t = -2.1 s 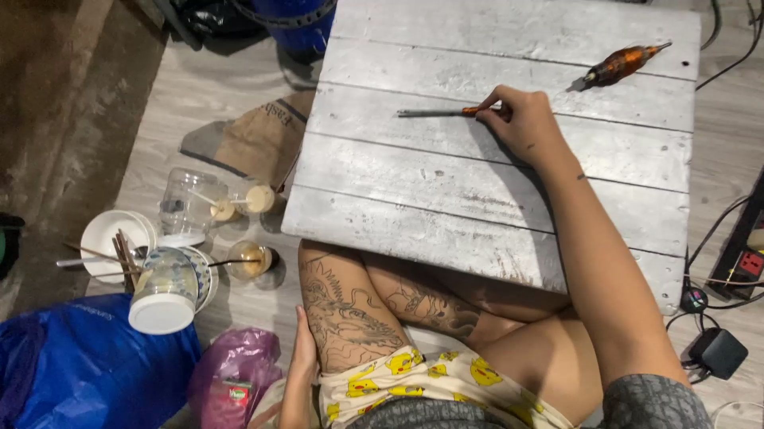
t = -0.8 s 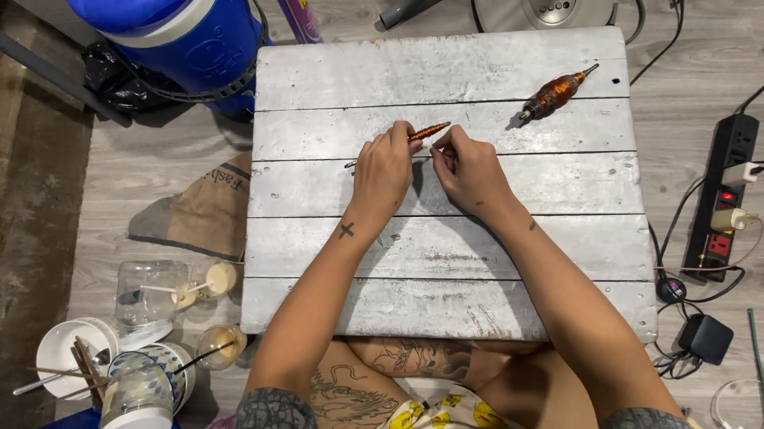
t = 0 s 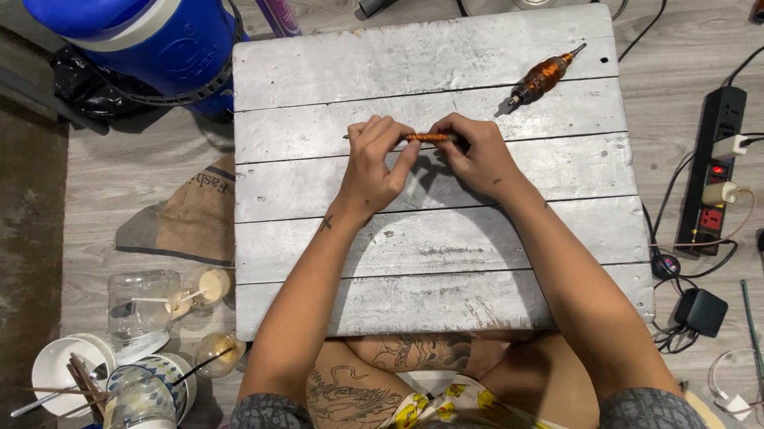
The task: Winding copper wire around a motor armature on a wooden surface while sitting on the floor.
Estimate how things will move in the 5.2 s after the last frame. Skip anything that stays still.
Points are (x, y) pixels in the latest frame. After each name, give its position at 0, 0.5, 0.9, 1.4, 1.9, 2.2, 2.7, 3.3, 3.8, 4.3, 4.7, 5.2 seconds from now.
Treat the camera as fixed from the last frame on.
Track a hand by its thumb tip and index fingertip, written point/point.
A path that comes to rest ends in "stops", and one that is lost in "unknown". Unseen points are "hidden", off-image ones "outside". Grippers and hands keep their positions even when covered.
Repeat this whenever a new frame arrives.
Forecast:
thin metal rod wound with copper wire: (413, 137) (405, 138) (401, 125) (402, 150) (401, 135) (425, 170) (403, 130) (414, 149) (404, 134) (423, 166) (412, 150) (404, 131)
left hand: (422, 140)/(417, 143) (409, 143)/(402, 140) (410, 126)/(405, 129) (412, 152)/(402, 157) (404, 132)/(401, 150) (422, 167)/(417, 175) (402, 128)/(401, 146) (414, 147)/(409, 161) (405, 133)/(403, 146) (424, 165)/(417, 168) (412, 153)/(407, 156) (411, 132)/(401, 134)
right hand: (438, 143)/(433, 135) (427, 146)/(429, 142) (427, 141)/(429, 139) (428, 144)/(430, 141) (428, 152)/(426, 148) (437, 138)/(435, 134) (425, 155)/(422, 152) (436, 142)/(434, 141) (425, 160)/(424, 160) (433, 142)/(433, 139) (431, 143)/(432, 141) (425, 153)/(423, 151)

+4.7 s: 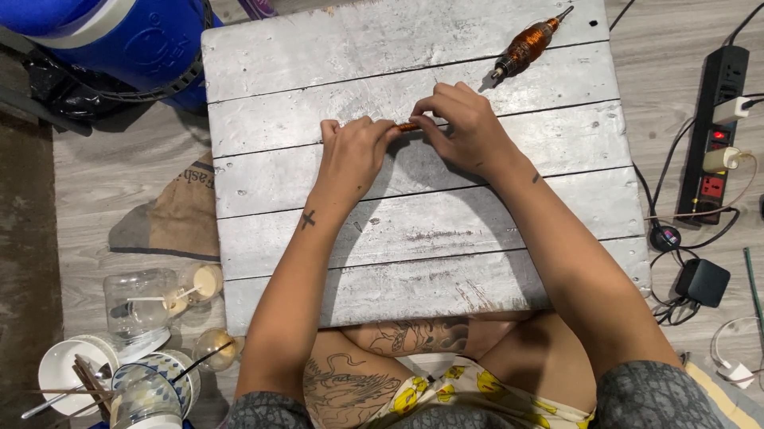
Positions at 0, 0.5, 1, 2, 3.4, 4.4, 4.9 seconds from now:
thin metal rod wound with copper wire: (399, 126) (389, 107) (407, 142) (396, 129) (410, 116) (325, 101) (311, 87)
copper-wound motor armature: (528, 46) (528, 46) (528, 46) (528, 46) (512, 37) (526, 67) (517, 32)
left hand: (399, 130)/(394, 133) (395, 108)/(387, 110) (410, 142)/(402, 140) (399, 133)/(390, 134) (420, 119)/(402, 131) (327, 104)/(333, 130) (304, 83)/(318, 114)
right hand: (417, 118)/(419, 116) (412, 129)/(410, 127) (423, 114)/(424, 111) (419, 116)/(419, 115) (539, 31)/(529, 22) (547, 77)/(539, 89) (521, 75)/(508, 91)

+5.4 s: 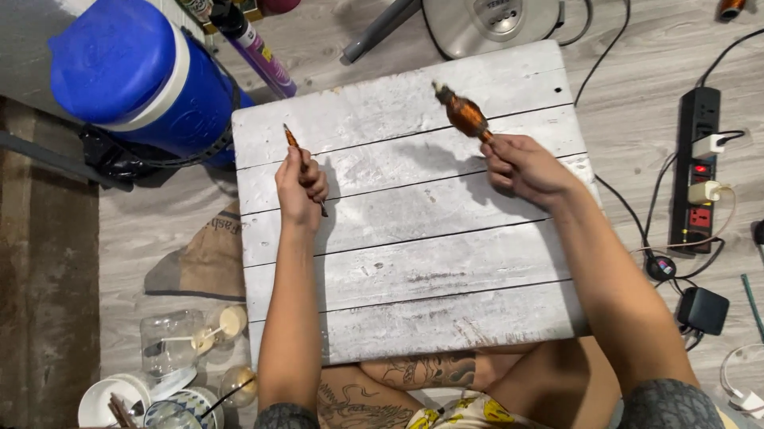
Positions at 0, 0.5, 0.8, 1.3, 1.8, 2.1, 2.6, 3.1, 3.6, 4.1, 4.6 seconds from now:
thin metal rod wound with copper wire: (295, 148) (280, 147) (301, 153) (405, 187) (404, 181) (408, 182) (422, 223) (416, 186) (421, 180) (431, 207) (408, 174)
copper-wound motor armature: (466, 116) (466, 182) (472, 155) (484, 170) stops
left hand: (289, 146)/(304, 164) (279, 149)/(295, 167) (303, 156)/(315, 157) (419, 192)/(415, 186) (414, 184)/(410, 189) (414, 185)/(406, 195) (429, 229)/(422, 233) (419, 193)/(414, 198) (418, 184)/(418, 180) (425, 209)/(428, 206) (420, 178)/(419, 180)
right hand: (493, 140)/(487, 153) (509, 181)/(514, 200) (520, 156)/(516, 161) (436, 192)/(437, 146) (425, 204)/(414, 211) (423, 199)/(419, 199) (453, 211)/(450, 209) (436, 205)/(434, 204) (440, 184)/(432, 187) (445, 179)/(448, 179) (430, 195)/(430, 193)

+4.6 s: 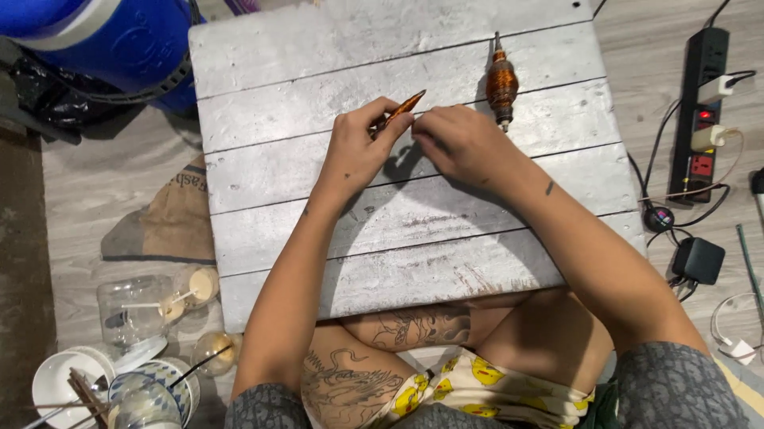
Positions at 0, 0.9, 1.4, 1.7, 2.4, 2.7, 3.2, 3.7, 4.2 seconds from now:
thin metal rod wound with copper wire: (395, 113) (342, 82) (355, 98) (369, 110) (311, 88) (172, 29) (141, 64) (76, 80) (67, 90)
copper-wound motor armature: (501, 85) (494, 87) (484, 68) (487, 55) (475, 89) (455, 101) (462, 139) (481, 114) (498, 22)
left hand: (408, 118)/(408, 122) (359, 84)/(357, 82) (377, 98)/(376, 90) (387, 116)/(381, 109) (328, 83)/(324, 87) (200, 17)/(200, 9) (159, 56)/(171, 65) (92, 73)/(106, 85) (82, 87)/(98, 94)
right hand: (420, 138)/(420, 135) (532, 79)/(517, 49) (527, 70)/(524, 59) (520, 74)/(527, 74) (508, 88)/(512, 114) (495, 97)/(500, 116) (502, 121)/(500, 137) (520, 100)/(510, 117) (528, 40)/(527, 65)

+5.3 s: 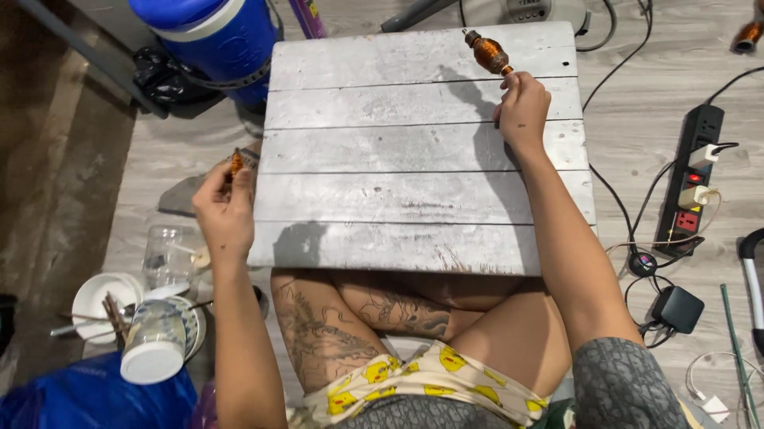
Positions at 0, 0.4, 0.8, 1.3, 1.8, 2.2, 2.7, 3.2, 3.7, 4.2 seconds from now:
thin metal rod wound with copper wire: (235, 167) (277, 211) (310, 213) (290, 208) (321, 142) (360, 81) (381, 121) (370, 93) (378, 92) (382, 125)
copper-wound motor armature: (489, 55) (499, 80) (495, 79) stops
left hand: (249, 168)/(247, 160) (286, 214)/(284, 209) (319, 214)/(312, 212) (301, 209)/(294, 208) (339, 146)/(331, 139) (374, 85)/(367, 80) (388, 127)/(382, 118) (374, 97)/(376, 99) (377, 97)/(373, 105) (387, 130)/(386, 128)
right hand: (512, 75)/(501, 91) (522, 85)/(524, 96) (352, 364)/(365, 353) (289, 371)/(289, 361) (346, 138)/(349, 129) (386, 86)/(384, 89) (406, 97)/(405, 98) (390, 107)/(385, 101) (386, 106)/(387, 104) (397, 109)/(398, 107)

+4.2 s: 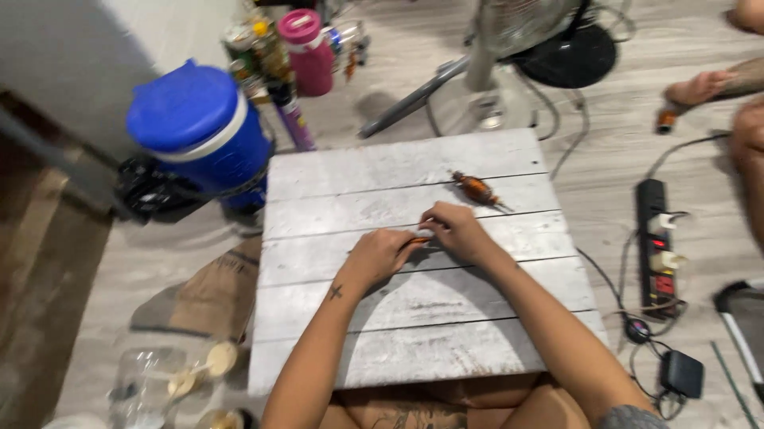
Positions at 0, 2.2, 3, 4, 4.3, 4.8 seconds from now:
thin metal rod wound with copper wire: (411, 241) (380, 239) (363, 238) (351, 251) (348, 277) (365, 298)
low white wooden plank table: (420, 253) (452, 197) (413, 203) (393, 213) (386, 229) (407, 238)
left hand: (417, 245)/(413, 242) (392, 233)/(384, 237) (376, 231)/(368, 236) (361, 244)/(351, 251) (362, 273)/(352, 280) (378, 299)/(367, 300)
right hand: (423, 225)/(424, 223) (512, 224)/(533, 200) (517, 225)/(540, 195) (532, 214)/(550, 189) (539, 244)/(561, 209) (560, 270)/(587, 231)

